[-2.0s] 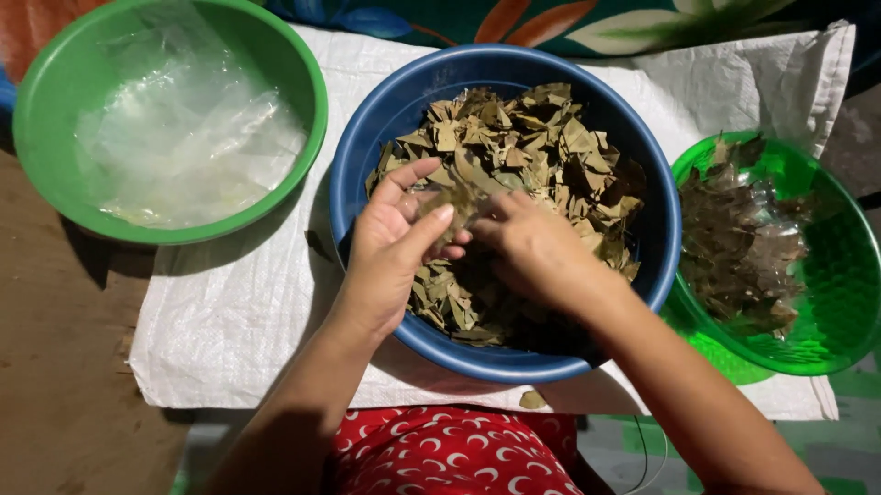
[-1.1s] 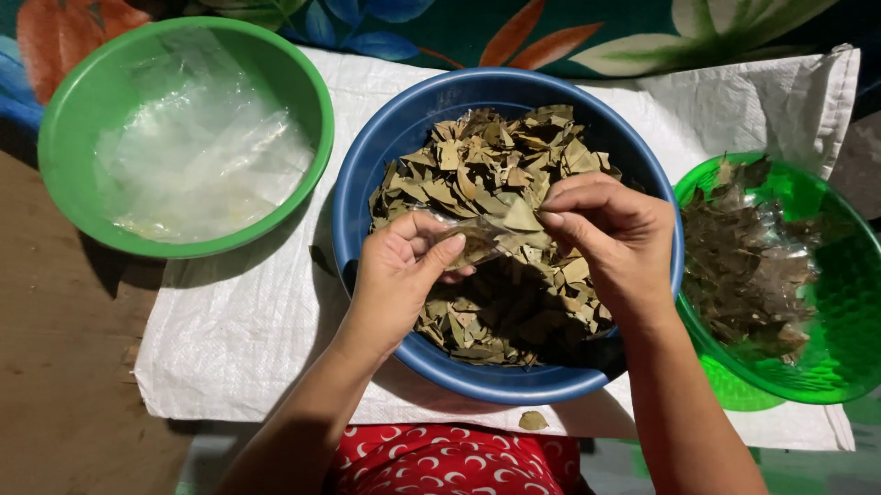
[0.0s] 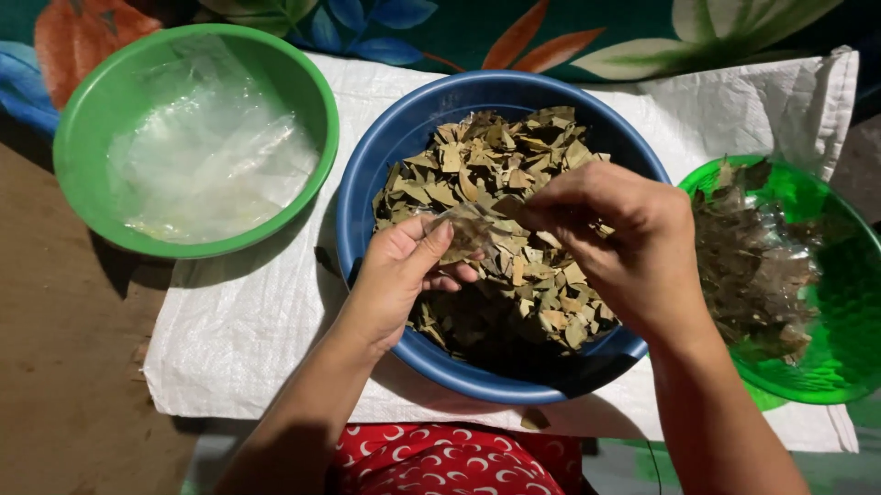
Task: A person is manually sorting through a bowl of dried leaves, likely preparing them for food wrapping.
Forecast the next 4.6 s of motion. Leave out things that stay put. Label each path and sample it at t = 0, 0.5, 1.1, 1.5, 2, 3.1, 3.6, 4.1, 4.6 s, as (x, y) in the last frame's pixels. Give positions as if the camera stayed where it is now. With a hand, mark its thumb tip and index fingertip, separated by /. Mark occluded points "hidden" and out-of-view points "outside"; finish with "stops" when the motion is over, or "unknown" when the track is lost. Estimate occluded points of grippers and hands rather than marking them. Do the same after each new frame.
small clear plastic bag of leaves: (465, 235) (474, 248) (450, 233) (450, 227) (465, 235) (457, 256) (445, 235) (453, 239) (467, 250)
small dried leaf piece: (512, 209) (476, 228) hidden hidden hidden hidden hidden hidden hidden
broad olive dried leaf piece: hidden hidden hidden hidden hidden hidden hidden (541, 189) (499, 247)
left hand: (453, 229)/(466, 234) (479, 262)/(480, 259) (433, 218)/(454, 231) (436, 219)/(456, 235) (452, 236)/(476, 228) (477, 270)/(484, 257) (451, 235)/(465, 238) (461, 246)/(474, 237) (481, 266)/(488, 249)
right hand: (525, 220)/(526, 207) (491, 242)/(485, 224) (512, 286)/(505, 262) (492, 299)/(496, 297) (536, 205)/(545, 195) (474, 254)/(493, 243) (505, 235)/(504, 208) (556, 196)/(556, 179) (520, 252)/(500, 237)

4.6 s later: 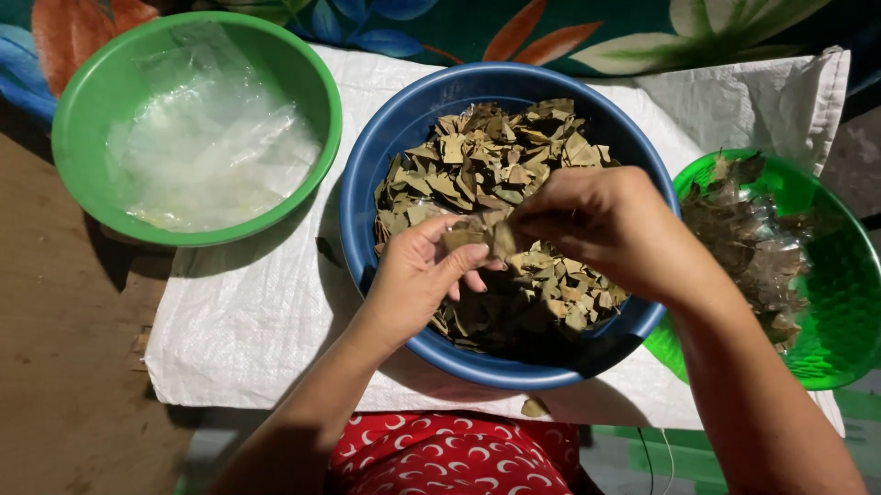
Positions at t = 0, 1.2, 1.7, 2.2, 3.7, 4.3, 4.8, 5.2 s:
small clear plastic bag of leaves: (471, 238) (473, 262) (472, 235) (454, 230) (482, 253) (480, 249) (480, 263) (484, 252)
left hand: (485, 254)/(491, 237) (496, 283)/(509, 260) (468, 239)/(492, 225) (452, 222)/(477, 220) (495, 266)/(500, 243) (492, 260)/(496, 244) (504, 282)/(505, 266) (487, 270)/(514, 236)
right hand: (525, 239)/(506, 224) (479, 278)/(470, 270) (516, 239)/(507, 228) (515, 269)/(512, 257) (503, 256)/(510, 252) (516, 268)/(500, 251) (511, 272)/(500, 257) (498, 266)/(497, 243)

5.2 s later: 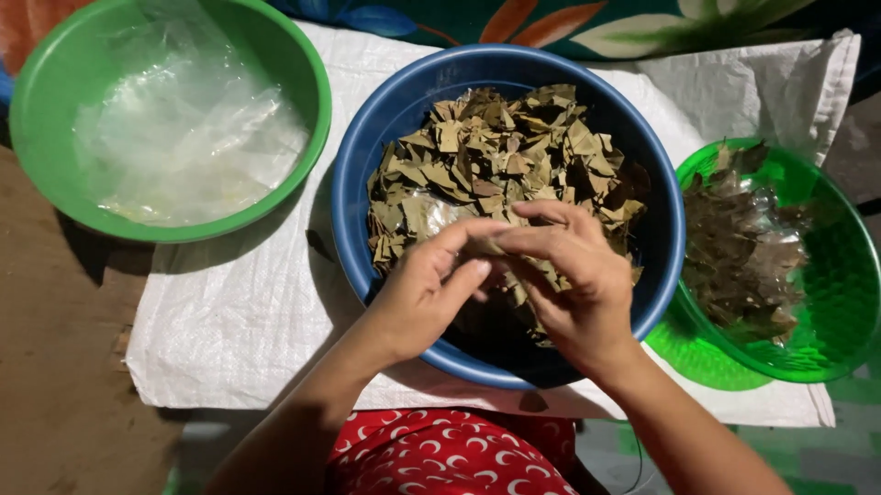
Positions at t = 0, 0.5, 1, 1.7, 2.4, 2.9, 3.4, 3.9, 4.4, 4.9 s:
small clear plastic bag of leaves: (485, 249) (481, 268) (492, 259) (500, 260) (427, 201) (419, 193) (461, 235) (468, 232) (462, 230) (474, 240)
brown dried leaf piece: hidden hidden hidden hidden hidden hidden (555, 194) (502, 222) (554, 205) (535, 230)
left hand: (487, 268)/(515, 232) (485, 244)/(499, 247) (488, 270)/(507, 235) (477, 272)/(512, 235) (448, 203)/(443, 179) (436, 203)/(429, 181) (483, 256)/(491, 225) (478, 249)/(489, 216) (475, 251)/(488, 210) (476, 255)/(492, 231)
right hand: (499, 263)/(499, 240) (471, 297)/(464, 295) (528, 268)/(520, 262) (523, 264)/(514, 249) (494, 233)/(476, 222) (495, 205)/(493, 209) (567, 202)/(574, 185) (509, 231)/(528, 227) (573, 222)/(540, 202) (552, 245)/(551, 236)

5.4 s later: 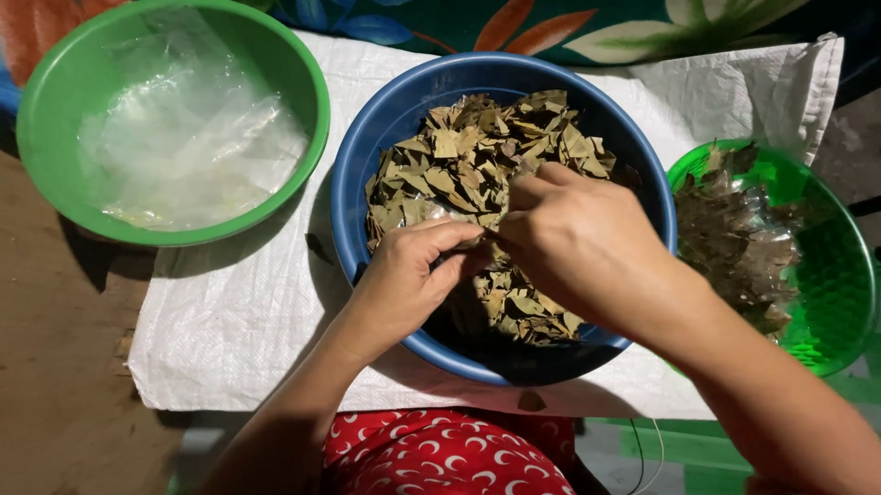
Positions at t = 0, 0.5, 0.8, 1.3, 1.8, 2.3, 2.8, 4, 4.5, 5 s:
small clear plastic bag of leaves: (471, 243) (458, 244) (464, 257) (480, 276) (486, 287) (516, 284) (773, 208) hidden hidden hidden
small clear plastic bag: (424, 213) (424, 213) (424, 213) (424, 213) (424, 213) (424, 213) (424, 213) (424, 213) (424, 213) (412, 200)
left hand: (475, 261)/(492, 233) (493, 284)/(481, 207) (496, 283)/(483, 177) (505, 295)/(498, 277) (488, 296)/(519, 244) (513, 294)/(526, 274) (486, 293)/(480, 247) (449, 257)/(461, 242) (421, 240)/(441, 229) (416, 231)/(435, 218)
right hand: (499, 239)/(510, 249) (477, 241)/(480, 236) (474, 269)/(475, 250) (502, 279)/(488, 293) (499, 294)/(501, 291) (529, 290)/(540, 270) (791, 211)/(814, 220) (534, 300)/(439, 261) (558, 255)/(533, 213) (427, 229)/(432, 201)

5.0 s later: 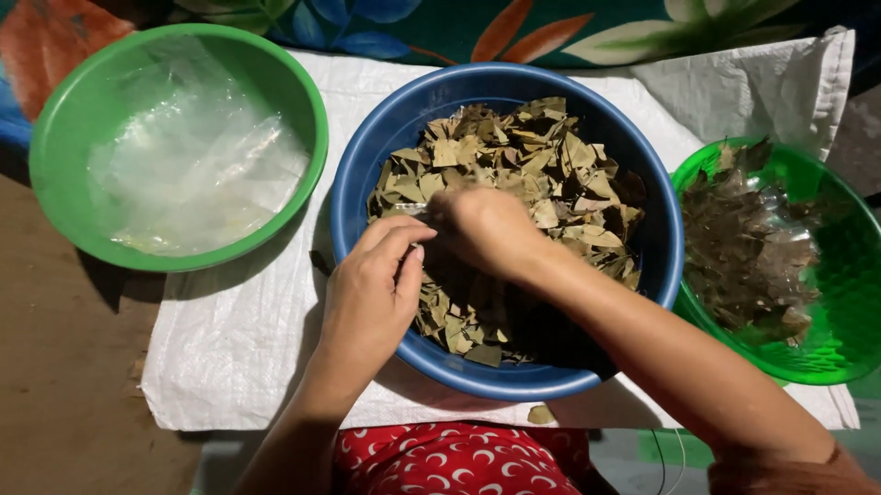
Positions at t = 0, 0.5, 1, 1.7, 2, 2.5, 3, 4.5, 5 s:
small clear plastic bag: (413, 213) (511, 242) (452, 262) (470, 250) (464, 236) (473, 256) (470, 268) stops
dark olive dried leaf piece: hidden hidden hidden hidden hidden hidden (547, 195) (519, 209) (508, 222)
left hand: (416, 248)/(434, 234) (482, 231)/(489, 216) (465, 235)/(449, 237) (481, 247)/(482, 226) (449, 233)/(467, 224) (471, 256)/(474, 236) (474, 262)/(483, 236) (462, 262)/(471, 240) (465, 258)/(474, 237)
right hand: (430, 242)/(434, 213) (510, 221)/(497, 188) (497, 318)/(495, 305) (482, 233)/(492, 233) (502, 324)/(501, 282) (554, 258)/(551, 258) (550, 203)/(557, 189) (530, 208)/(527, 189) (514, 222)/(514, 217)

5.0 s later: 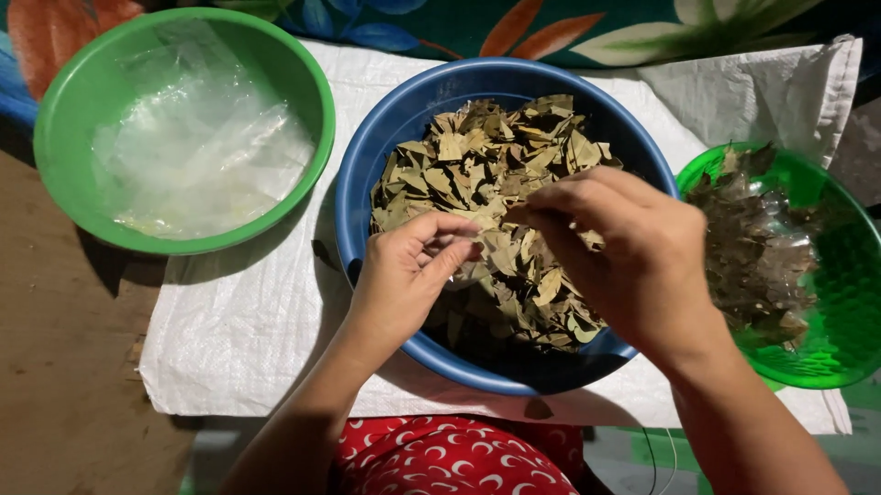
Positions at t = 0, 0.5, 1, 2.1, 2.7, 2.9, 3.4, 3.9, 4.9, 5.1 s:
small clear plastic bag: (469, 261) (470, 259) (468, 257) (461, 234) (468, 227) (473, 239) (472, 248) (469, 248) (470, 256) (469, 245)
dark olive dried leaf piece: (516, 214) (529, 207) (482, 225) hidden hidden hidden hidden hidden hidden hidden
dark dried leaf piece: hidden hidden hidden hidden hidden (560, 170) (502, 218) (484, 222) hidden hidden
left hand: (470, 251)/(479, 230) (464, 241)/(478, 231) (466, 243)/(470, 222) (458, 236)/(461, 226) (450, 223)/(459, 220) (459, 238)/(467, 233) (463, 245)/(464, 241) (467, 246)/(478, 234) (459, 242)/(468, 236) (458, 229)/(464, 224)
right hand: (522, 214)/(523, 209) (533, 206)/(544, 195) (477, 237)/(500, 217) (518, 188)/(512, 171) (522, 214)/(510, 210) (559, 191)/(561, 166) (506, 211)/(501, 201) (497, 213)/(482, 220) (542, 222)/(523, 205) (513, 282)/(508, 255)

